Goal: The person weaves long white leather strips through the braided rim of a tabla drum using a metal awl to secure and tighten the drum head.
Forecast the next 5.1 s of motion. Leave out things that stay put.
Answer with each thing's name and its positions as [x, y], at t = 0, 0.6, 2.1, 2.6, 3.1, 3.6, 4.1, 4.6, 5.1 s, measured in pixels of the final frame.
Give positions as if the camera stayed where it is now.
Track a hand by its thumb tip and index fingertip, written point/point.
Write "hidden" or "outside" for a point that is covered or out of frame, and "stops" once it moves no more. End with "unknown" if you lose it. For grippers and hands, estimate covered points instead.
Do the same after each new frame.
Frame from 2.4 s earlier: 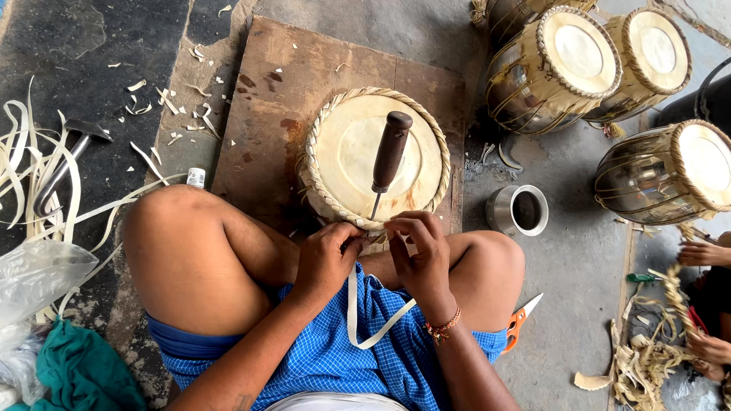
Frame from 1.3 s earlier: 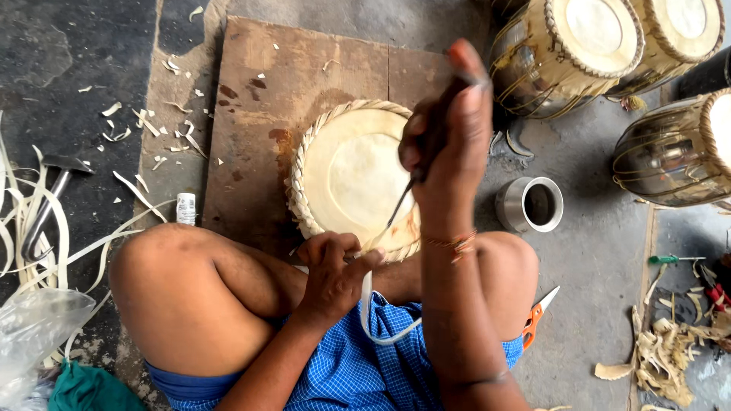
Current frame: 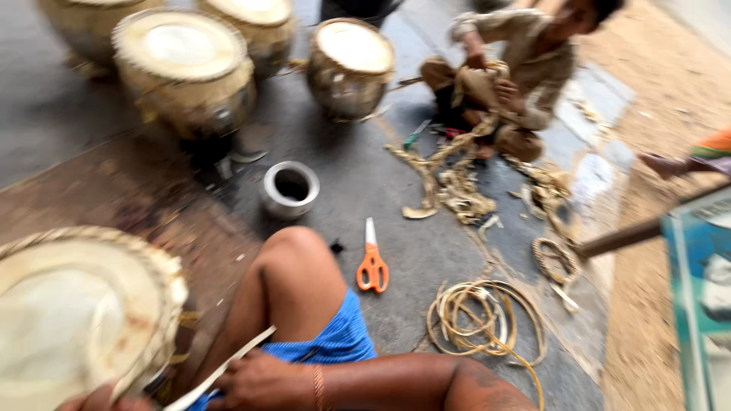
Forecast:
long white leather strip: hidden outside outside [79, 325] outside outside outside outside outside

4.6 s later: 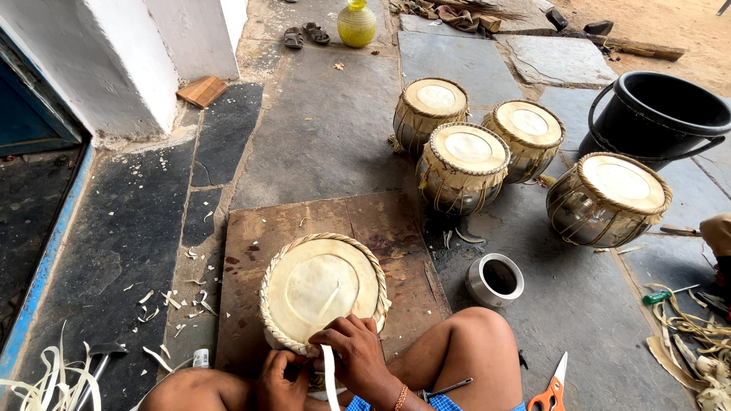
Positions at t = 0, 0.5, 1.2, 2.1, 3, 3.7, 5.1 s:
metal awl with dark wooden handle: [429, 394] [429, 394] [429, 394] [429, 394] [429, 394] [429, 394] [403, 338]
long white leather strip: [330, 377] [330, 375] [333, 377] [365, 300] [371, 265] [379, 348] [341, 268]
left hand: [310, 362]/[301, 360] [308, 361]/[304, 364] [303, 367]/[303, 358] [311, 369]/[297, 368] [324, 376]/[329, 380] [325, 362]/[332, 364] [342, 362]/[332, 337]
right hand: [315, 354]/[312, 341] [311, 352]/[311, 342] [320, 353]/[310, 341] [322, 316]/[318, 325] [323, 336]/[327, 330] [319, 327]/[326, 330] [412, 369]/[397, 326]

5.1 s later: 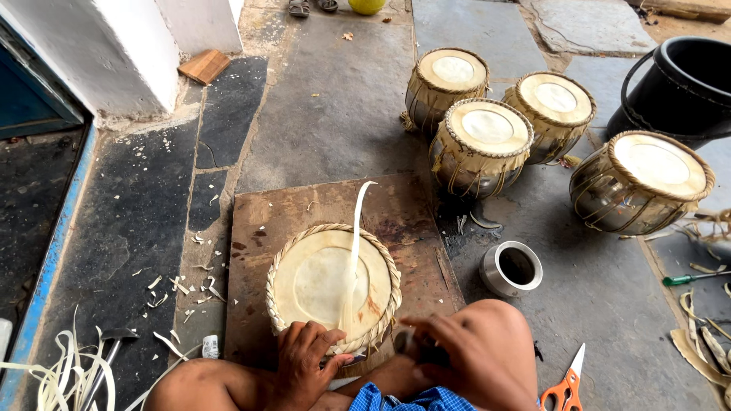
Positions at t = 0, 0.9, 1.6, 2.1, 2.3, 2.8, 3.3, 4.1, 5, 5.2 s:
metal awl with dark wooden handle: [417, 345] [429, 304] [361, 280] [410, 322] [439, 377] [449, 404] [429, 407] [381, 404] outside outside
short white leather strip: [344, 306] [344, 306] [344, 306] [344, 306] [344, 306] [344, 306] [344, 306] [344, 306] [355, 369] [357, 365]
left hand: [351, 360]/[341, 334] [363, 369]/[341, 344] [363, 359]/[342, 344] [365, 359]/[344, 345] [367, 362]/[346, 349] [371, 365]/[350, 354] [363, 362]/[345, 350] [347, 359]/[337, 347] [345, 362]/[346, 352] [347, 375]/[342, 375]
right hand: [425, 374]/[411, 328] [437, 285]/[441, 256] [335, 267]/[346, 240] [384, 319]/[397, 277] [438, 395]/[421, 353] outside/[419, 382] outside/[410, 382] outside/[373, 387] [363, 382]/[359, 389] [381, 386]/[361, 377]

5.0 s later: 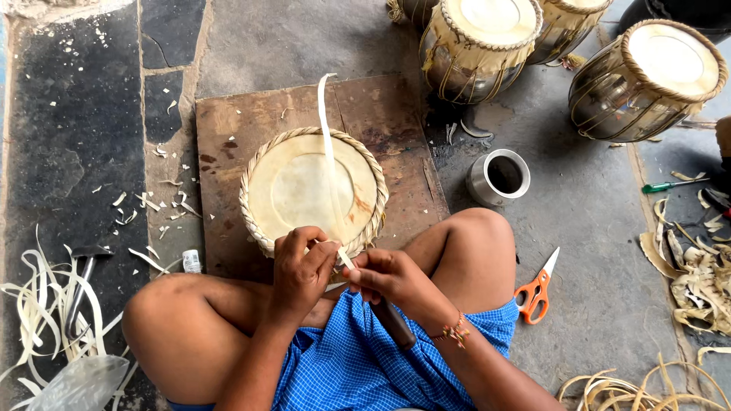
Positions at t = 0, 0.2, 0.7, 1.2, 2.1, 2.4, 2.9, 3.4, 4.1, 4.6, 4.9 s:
metal awl with dark wooden handle: [383, 311] [383, 306] [371, 298] [367, 302] [367, 296] [368, 297] [370, 296] [371, 296] [382, 300] [382, 300] [372, 296]
short white leather strip: [346, 258] [348, 254] [323, 235] [317, 231] [317, 228] [318, 227] [321, 228] [323, 227] [334, 229] [329, 235] [326, 234]
left hand: [336, 252]/[336, 243] [338, 264]/[332, 264] [335, 245]/[322, 253] [317, 238]/[305, 244] [323, 238]/[314, 249] [324, 237]/[315, 248] [326, 241]/[319, 248] [330, 240]/[322, 248] [331, 244]/[318, 248] [321, 250]/[308, 255] [333, 248]/[319, 251]
right hand: [353, 270]/[350, 276] [372, 274]/[352, 266] [364, 275]/[364, 237] [356, 300]/[343, 286] [358, 299]/[345, 287] [358, 297]/[344, 285] [366, 289]/[345, 288] [366, 288]/[346, 287] [352, 243]/[359, 243] [353, 251]/[362, 230] [364, 294]/[357, 287]

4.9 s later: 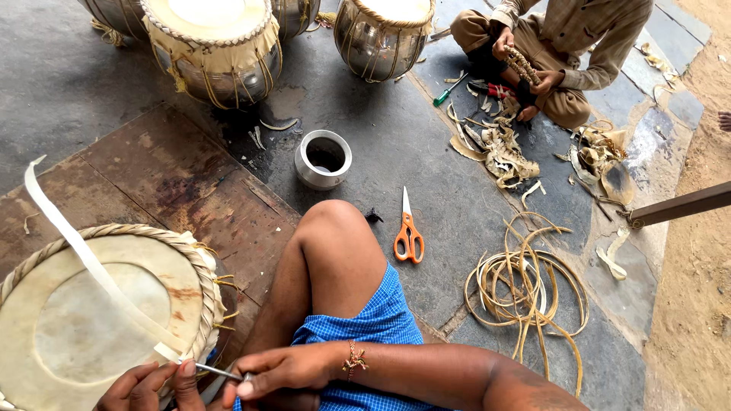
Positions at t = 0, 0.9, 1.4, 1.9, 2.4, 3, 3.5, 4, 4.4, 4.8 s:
metal awl with dark wooden handle: [254, 382] [272, 396] [272, 396] [272, 396] [272, 396] [272, 396] [272, 396] [272, 396] [276, 401] [287, 291]
short white leather strip: [168, 353] [197, 364] [206, 362] [209, 361] [205, 364] [214, 361] [226, 360] [228, 369] stops
left hand: [188, 359]/[173, 373] [188, 379]/[179, 366] [195, 372]/[183, 360] [191, 370]/[183, 356] [197, 372]/[185, 359] [196, 370]/[184, 358] [200, 374]/[186, 363] [207, 378]/[184, 372] [208, 378]/[186, 374] [216, 373]/[191, 369]
right hand: [233, 400]/[226, 394] [262, 362]/[243, 351] [221, 355]/[233, 337] [225, 359]/[233, 360] [224, 357]/[232, 348] [231, 360]/[239, 359] [239, 344]/[247, 363] [259, 350]/[270, 372] [292, 381]/[265, 368] [285, 313]/[264, 288]

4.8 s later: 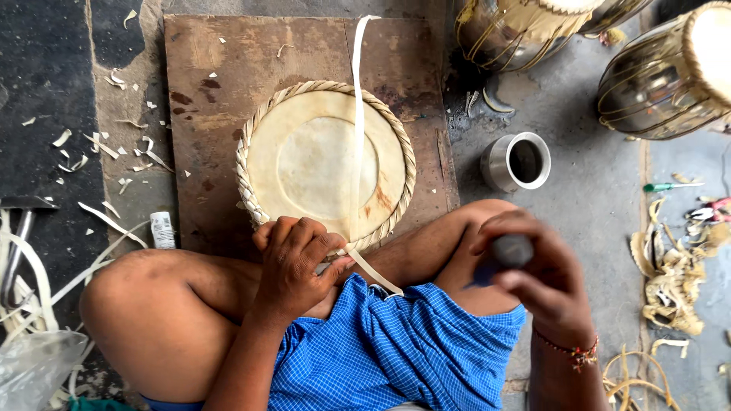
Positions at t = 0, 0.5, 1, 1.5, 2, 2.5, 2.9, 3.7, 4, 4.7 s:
metal awl with dark wooden handle: [503, 257] [407, 192] [403, 199] [433, 271] [431, 274] [404, 292] [385, 298] [405, 297] [405, 297] hidden
long white leather strip: [360, 126] [360, 126] [360, 126] [360, 126] [360, 126] [360, 126] [360, 126] [405, 273] [415, 255] hidden
left hand: [351, 261]/[342, 244] [349, 254]/[346, 240] [351, 252]/[348, 239] [352, 257]/[347, 237] [345, 257]/[341, 242] [344, 253]/[339, 241] [341, 259]/[339, 238] [356, 233]/[359, 225] [343, 216]/[333, 208] [383, 237]/[375, 229]
right hand: [501, 277]/[488, 239] [435, 182]/[455, 142] [396, 193]/[440, 173] [443, 298]/[428, 257] [435, 299]/[418, 265] [417, 303]/[399, 271] [398, 304]/[378, 273] [419, 292]/[406, 293] [467, 305]/[457, 304] unknown

